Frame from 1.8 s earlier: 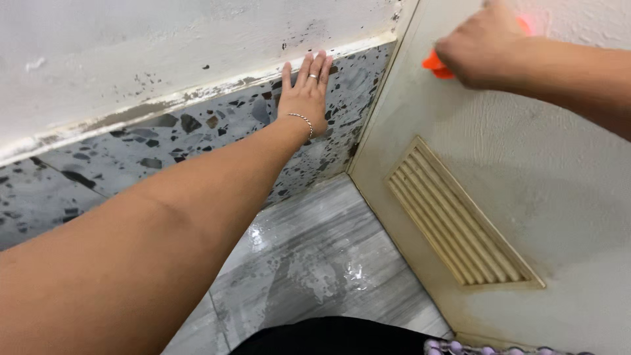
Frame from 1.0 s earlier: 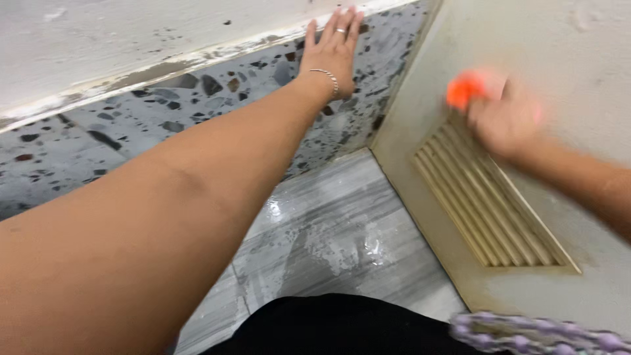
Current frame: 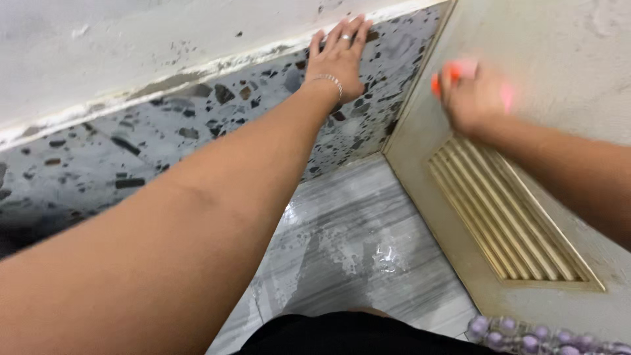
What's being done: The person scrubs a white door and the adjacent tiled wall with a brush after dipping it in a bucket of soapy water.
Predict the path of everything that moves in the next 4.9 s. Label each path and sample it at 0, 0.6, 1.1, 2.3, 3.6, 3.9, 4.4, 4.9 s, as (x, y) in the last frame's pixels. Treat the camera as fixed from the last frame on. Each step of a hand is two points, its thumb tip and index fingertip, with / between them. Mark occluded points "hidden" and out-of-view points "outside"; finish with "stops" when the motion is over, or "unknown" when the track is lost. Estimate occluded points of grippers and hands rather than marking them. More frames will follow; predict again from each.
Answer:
orange scrub brush with pink bristles: (471, 85) (474, 18) (466, 34) (429, 42) (170, 210) outside outside outside
left hand: (349, 84)/(369, 19) (344, 85)/(367, 18) (339, 79)/(365, 15) (339, 85)/(354, 22) outside outside outside outside
right hand: (461, 83)/(455, 49) (464, 44)/(463, 31) (462, 60)/(462, 53) (419, 49)/(419, 46) (172, 204)/(156, 215) outside outside outside

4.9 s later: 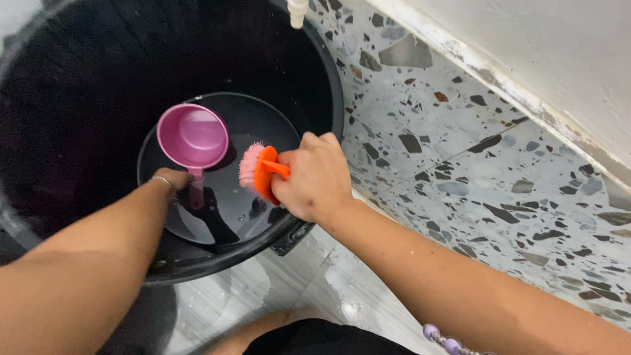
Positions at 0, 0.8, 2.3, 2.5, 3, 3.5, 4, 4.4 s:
orange scrub brush with pink bristles: (262, 173) (261, 166) outside outside outside outside outside outside
pink plastic water dipper: (193, 139) (216, 165) outside hidden hidden hidden hidden hidden
left hand: (195, 176)/(191, 182) (242, 193)/(237, 189) outside unknown
right hand: (279, 176)/(281, 176) (275, 170)/(285, 174) outside outside outside outside outside outside

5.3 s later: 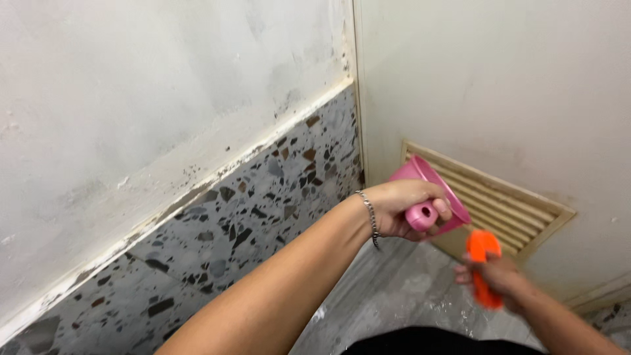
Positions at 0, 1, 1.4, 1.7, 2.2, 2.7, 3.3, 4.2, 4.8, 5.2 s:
orange scrub brush with pink bristles: (485, 268) (518, 195) (547, 252) (452, 247) (407, 152) (409, 200) (291, 237) (246, 266) (239, 288) outside
pink plastic water dipper: (428, 195) (412, 186) (394, 189) (393, 181) (319, 99) (296, 236) (130, 335) outside outside outside
left hand: (449, 202)/(442, 202) (426, 199)/(420, 205) (406, 200)/(403, 202) (431, 197)/(429, 199) (368, 129)/(364, 140) (305, 269)/(306, 275) outside outside outside/(116, 349) outside
right hand: (477, 260)/(472, 260) (506, 202)/(513, 203) (521, 229)/(538, 234) (451, 225)/(441, 226) (408, 151)/(411, 154) (404, 227)/(396, 224) (294, 274)/(295, 264) (261, 295)/(256, 285) (230, 294)/(223, 295) outside

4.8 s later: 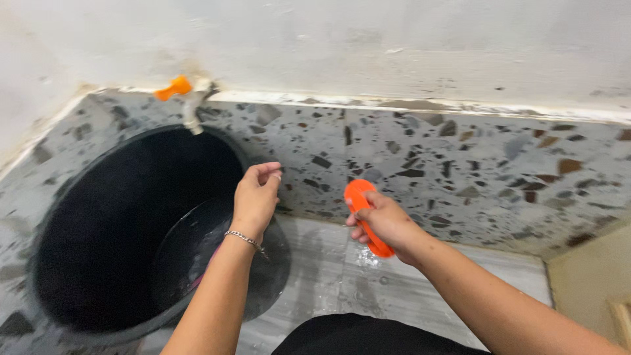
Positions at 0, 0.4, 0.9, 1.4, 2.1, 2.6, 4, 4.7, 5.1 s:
orange scrub brush with pink bristles: (368, 217) (221, 224) (189, 239) (189, 239) (156, 280) (117, 268) (376, 214) (368, 216) (368, 195)
white rectangular soap bar: hidden outside outside outside outside (57, 282) (363, 173) (349, 188) (267, 252)
left hand: (276, 176)/(277, 166) (171, 279)/(175, 283) (159, 285)/(167, 288) (158, 284)/(159, 283) outside (2, 265)/(62, 232) (368, 171)/(389, 193) (357, 187)/(371, 192) (260, 229)/(294, 227)
right hand: (360, 214)/(353, 207) (243, 247)/(219, 248) (213, 265)/(212, 269) (203, 275)/(201, 275) (182, 307)/(152, 309) (138, 275)/(130, 289) (394, 183)/(384, 188) (378, 186)/(380, 202) (392, 176)/(386, 175)

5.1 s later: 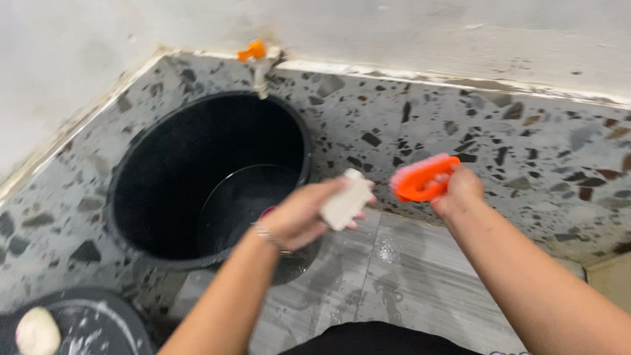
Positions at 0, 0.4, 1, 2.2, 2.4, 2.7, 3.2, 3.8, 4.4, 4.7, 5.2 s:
orange scrub brush with pink bristles: (425, 178) (276, 176) (254, 216) (508, 198) (566, 212) outside outside outside outside outside outside
white rectangular soap bar: (346, 201) (151, 226) (69, 350) hidden hidden hidden hidden hidden hidden hidden hidden
left hand: (344, 180)/(368, 186) (132, 207)/(157, 224) (57, 349)/(41, 346) (463, 173)/(484, 124) (525, 150)/(559, 111) (552, 138)/(571, 116) (567, 143)/(586, 118) outside outside outside outside
right hand: (452, 163)/(446, 160) (262, 204)/(252, 199) (251, 240)/(247, 240) (487, 205)/(487, 193) (543, 217)/(538, 201) outside outside outside outside outside outside

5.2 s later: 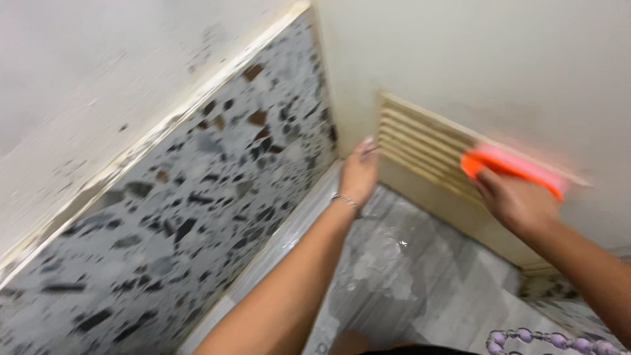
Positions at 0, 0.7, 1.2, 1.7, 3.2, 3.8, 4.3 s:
orange scrub brush with pink bristles: (515, 171) (455, 131) (446, 126) (433, 116) (473, 163) (521, 185) (484, 160)
left hand: (374, 153)/(370, 140) (337, 148)/(336, 137) (332, 146)/(329, 138) (323, 156)/(324, 148) (320, 143)/(320, 136) (354, 129)/(354, 116) (370, 157)/(358, 119)
right hand: (478, 187)/(486, 183) (432, 141)/(440, 140) (419, 135)/(431, 135) (414, 125)/(431, 135) (442, 173)/(455, 169) (485, 191)/(500, 195) (456, 170)/(463, 167)

